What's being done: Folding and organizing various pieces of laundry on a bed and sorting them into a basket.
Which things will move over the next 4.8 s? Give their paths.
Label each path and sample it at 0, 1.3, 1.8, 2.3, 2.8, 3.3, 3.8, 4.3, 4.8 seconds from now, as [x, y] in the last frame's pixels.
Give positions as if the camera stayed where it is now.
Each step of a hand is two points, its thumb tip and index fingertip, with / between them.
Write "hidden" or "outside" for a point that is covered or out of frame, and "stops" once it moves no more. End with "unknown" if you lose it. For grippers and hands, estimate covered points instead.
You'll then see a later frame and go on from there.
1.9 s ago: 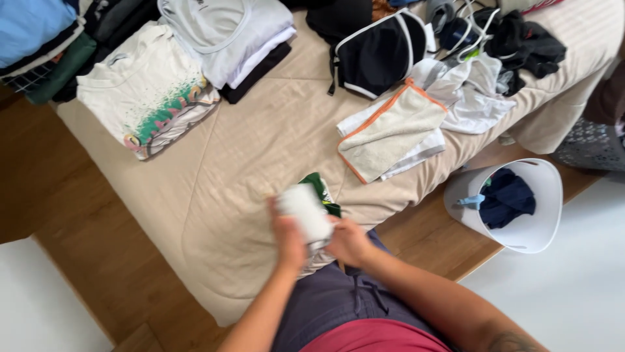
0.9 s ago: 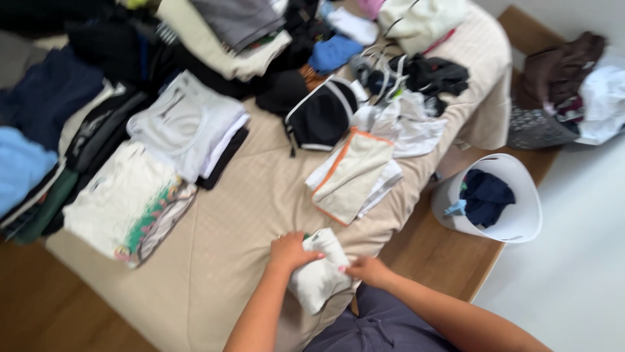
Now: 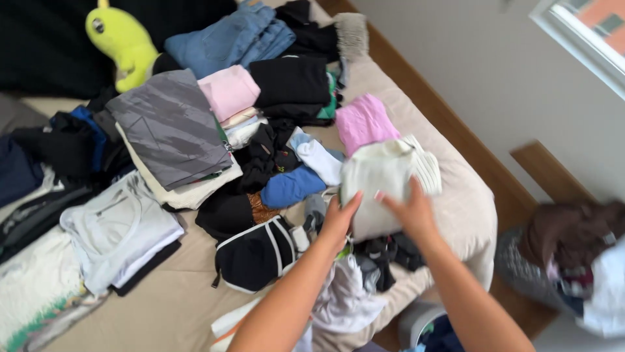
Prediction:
folded pale gray and green clothes bundle: [378, 191] [369, 108] stops
folded gray patterned and green clothes stack: [171, 127] [159, 141] [147, 167] [142, 284] outside outside stops
folded cream garment: [186, 192] [186, 192] [186, 192] [186, 192] [186, 192] [163, 168] [145, 8] [232, 47] [267, 191]
left hand: [358, 196]/[357, 190] [150, 153]/[133, 162] [114, 185]/[111, 181] [103, 314]/[95, 300] outside [152, 258]/[160, 253] [194, 251]/[204, 246] [97, 81]/[158, 64] [181, 143]/[211, 130]
right hand: [380, 199]/[410, 177] [241, 130]/[237, 132] [183, 146]/[190, 142] [186, 251]/[172, 257] [183, 222]/[186, 220] [165, 169]/[170, 169] outside [260, 46]/[250, 34] [282, 157]/[281, 167]

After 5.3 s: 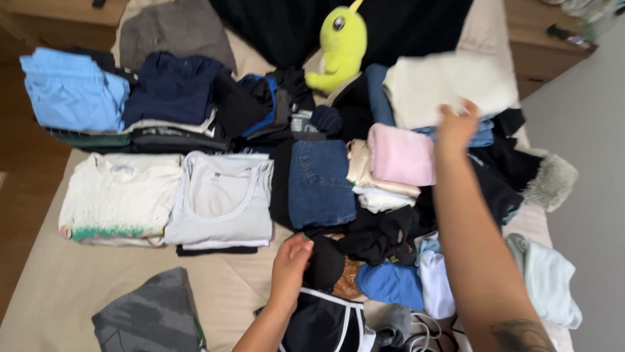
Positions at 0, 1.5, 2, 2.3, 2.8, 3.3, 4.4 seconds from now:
folded cream garment: [451, 88] hidden [440, 77] stops
folded dark denim and black clothes: [316, 183] [319, 160] [319, 157] [312, 156] [327, 182] [526, 141] [472, 68]
left hand: [309, 244]/[308, 238] [301, 170]/[277, 170] [307, 178]/[294, 167] [281, 186]/[290, 193] [312, 184]/[328, 179] [471, 72]/[496, 71] [393, 122]/[397, 123]
right hand: [442, 103]/[454, 100] [356, 307]/[362, 303] [310, 174]/[349, 157] [324, 193]/[344, 173] [380, 241]/[383, 202] [600, 140]/[616, 117] [481, 114]/[493, 101]

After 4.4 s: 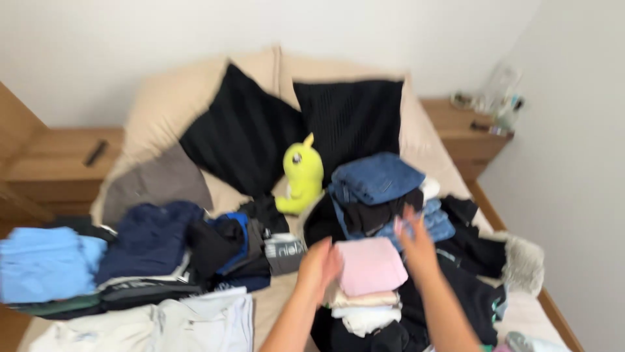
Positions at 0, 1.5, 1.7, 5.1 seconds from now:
folded gray patterned and green clothes stack: hidden outside outside [348, 148]
left hand: [323, 247]/[330, 244] outside outside unknown
right hand: [397, 227]/[404, 211] outside outside outside

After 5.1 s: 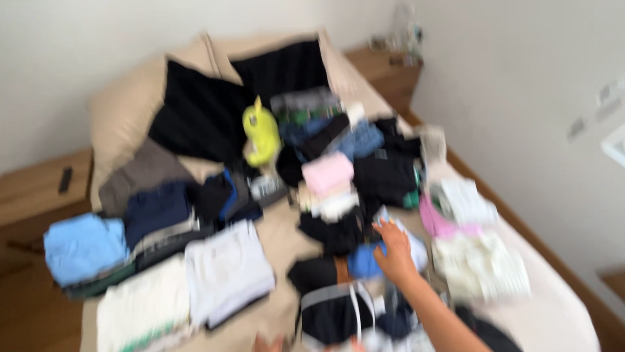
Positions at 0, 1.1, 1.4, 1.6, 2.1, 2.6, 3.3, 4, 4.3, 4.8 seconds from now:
folded cream and white cloths with orange trim: hidden outside outside outside [315, 236] [273, 248] stops
right hand: [377, 248]/[375, 223] outside outside outside [317, 243]/[318, 223] outside/[330, 348] outside outside outside outside

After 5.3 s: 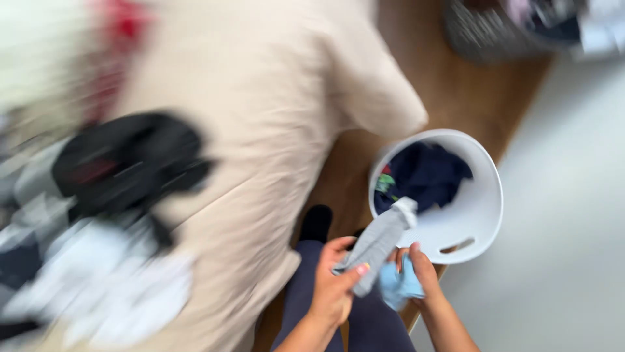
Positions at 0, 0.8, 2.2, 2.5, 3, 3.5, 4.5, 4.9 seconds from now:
light blue sock: [400, 282] [195, 268] outside outside outside outside outside outside
gray sock: [376, 244] [134, 220] outside outside outside outside [54, 203] [75, 85]
left hand: [363, 268]/[352, 247] outside outside outside outside outside outside [60, 319]/[41, 318]
right hand: [420, 250]/[394, 262] [98, 243]/[129, 238] outside outside outside outside [40, 200]/outside outside/[34, 89]

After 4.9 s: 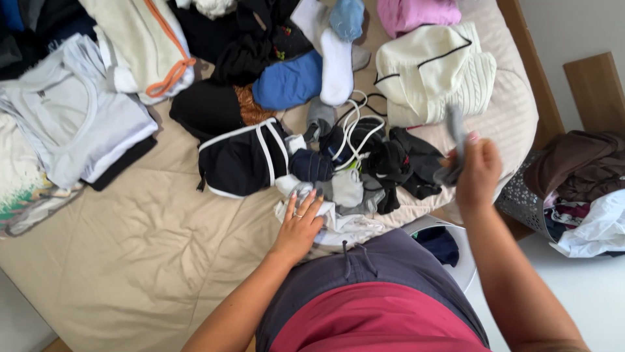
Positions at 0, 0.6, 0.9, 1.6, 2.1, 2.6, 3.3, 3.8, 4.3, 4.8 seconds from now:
gray sock: [454, 145] [406, 143] stops
white underwear: [332, 225] [273, 271] [233, 277] [247, 259] [198, 299] [176, 303] [174, 331] [120, 344] [218, 278] [252, 297]
left hand: [318, 227]/[319, 222] [264, 264]/[274, 239] [205, 294]/[201, 285] [229, 248]/[213, 242] [142, 298]/[143, 270] [101, 308]/[113, 296] [176, 345]/[203, 346] [77, 326]/[85, 309] [263, 305]/[264, 297] [277, 247]/[281, 232]
right hand: [468, 140]/[462, 147] [316, 229]/[300, 222] [313, 225]/[312, 223] [289, 268]/[284, 265] [311, 252]/[303, 247] [297, 228]/[304, 223] [239, 251]/[232, 237] [267, 238]/[247, 216] [264, 278]/[271, 275] [315, 308]/[294, 307]

